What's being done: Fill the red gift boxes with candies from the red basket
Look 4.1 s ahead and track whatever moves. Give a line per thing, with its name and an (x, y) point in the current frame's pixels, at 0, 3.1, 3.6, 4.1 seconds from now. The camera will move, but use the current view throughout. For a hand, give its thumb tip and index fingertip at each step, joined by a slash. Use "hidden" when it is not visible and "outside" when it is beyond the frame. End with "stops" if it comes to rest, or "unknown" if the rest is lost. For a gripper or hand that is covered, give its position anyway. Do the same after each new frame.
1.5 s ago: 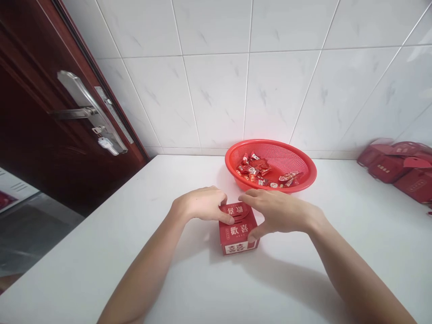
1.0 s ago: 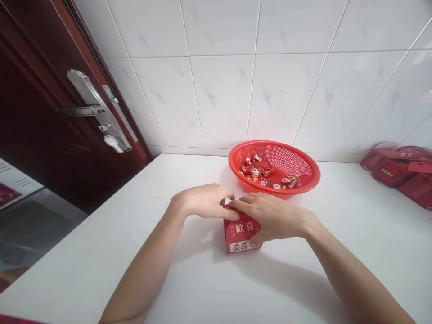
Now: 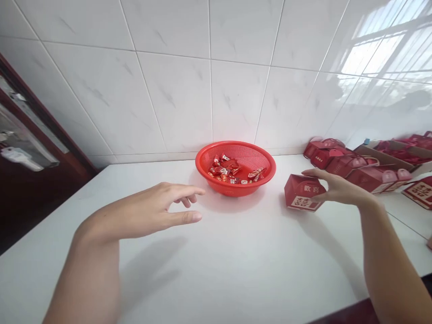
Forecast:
dark red gift box with rounded flaps: (304, 193) (295, 189) stops
right hand: (310, 194)/(300, 175) (233, 258)/(227, 269) (233, 258)/(227, 268) (232, 257)/(225, 263)

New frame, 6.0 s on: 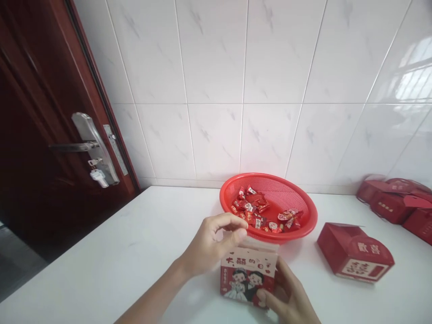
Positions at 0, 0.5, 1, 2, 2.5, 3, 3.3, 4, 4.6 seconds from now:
gift box with cartoon wedding couple: (248, 273) (245, 272) (245, 271) (231, 265) stops
left hand: (248, 231)/(249, 233) (245, 233)/(248, 236) (244, 214)/(246, 225) (263, 206)/(263, 201) (268, 218)/(273, 205) (245, 232)/(245, 221) (256, 206)/(261, 206) (256, 199)/(253, 196) (252, 213)/(248, 210)

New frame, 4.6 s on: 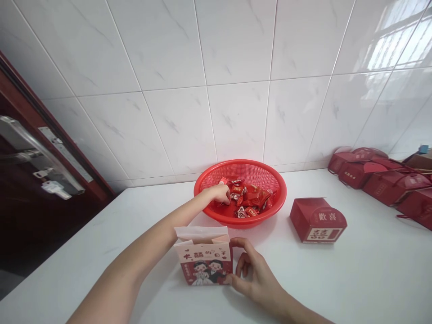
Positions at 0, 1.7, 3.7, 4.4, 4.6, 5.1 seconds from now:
left hand: (231, 202)/(228, 199) (232, 175)/(229, 175) (235, 181)/(232, 183) (238, 195)/(236, 189) (237, 196)/(233, 195) (244, 193)/(240, 194)

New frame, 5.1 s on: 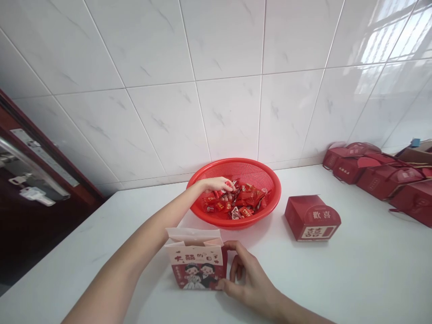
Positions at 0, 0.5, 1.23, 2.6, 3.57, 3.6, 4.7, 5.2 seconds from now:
left hand: (237, 193)/(234, 194) (248, 209)/(247, 198) (240, 180)/(242, 179) (239, 181)/(236, 181) (226, 198)/(220, 197) (226, 198)/(220, 197) (221, 201)/(217, 202) (223, 195)/(220, 197)

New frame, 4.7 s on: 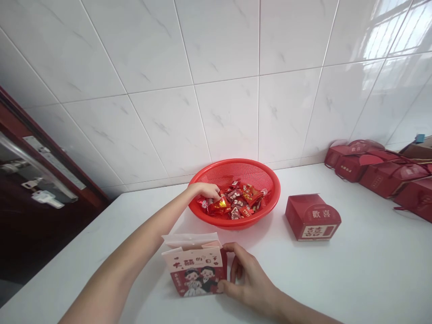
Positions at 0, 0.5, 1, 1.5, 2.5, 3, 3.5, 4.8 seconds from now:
handful of red wrapped candies: (216, 202) (219, 196) (218, 204) (220, 190) (129, 211) (143, 212) (165, 198) (182, 183)
left hand: (222, 202)/(218, 202) (224, 196)/(221, 198) (224, 203)/(222, 203) (221, 194)/(221, 191) (130, 206)/(148, 187) (139, 216)/(158, 188) (169, 198)/(176, 181) (172, 194)/(188, 187)
right hand: (218, 291)/(218, 255) (219, 291)/(219, 255) (218, 290)/(218, 255) (220, 289)/(218, 255) (195, 227)/(199, 196) (124, 227)/(152, 175) (156, 200)/(160, 199) (175, 178)/(178, 178)

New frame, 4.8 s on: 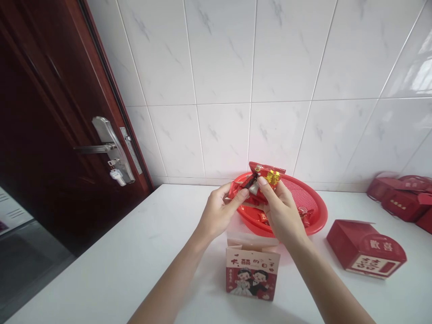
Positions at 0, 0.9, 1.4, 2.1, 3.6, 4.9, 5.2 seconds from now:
handful of red wrapped candies: (258, 182) (252, 182) (252, 183) (250, 183) (248, 192) (249, 186) (251, 185)
left hand: (251, 189)/(255, 186) (242, 182)/(250, 181) (243, 182)/(252, 178) (246, 184)/(250, 179) (240, 187)/(245, 188) (238, 180)/(238, 188) (234, 177)/(242, 186)
right hand: (260, 176)/(253, 177) (250, 179)/(241, 179) (250, 182)/(242, 178) (247, 183)/(241, 182) (261, 176)/(260, 186) (263, 174)/(260, 185) (266, 174)/(265, 182)

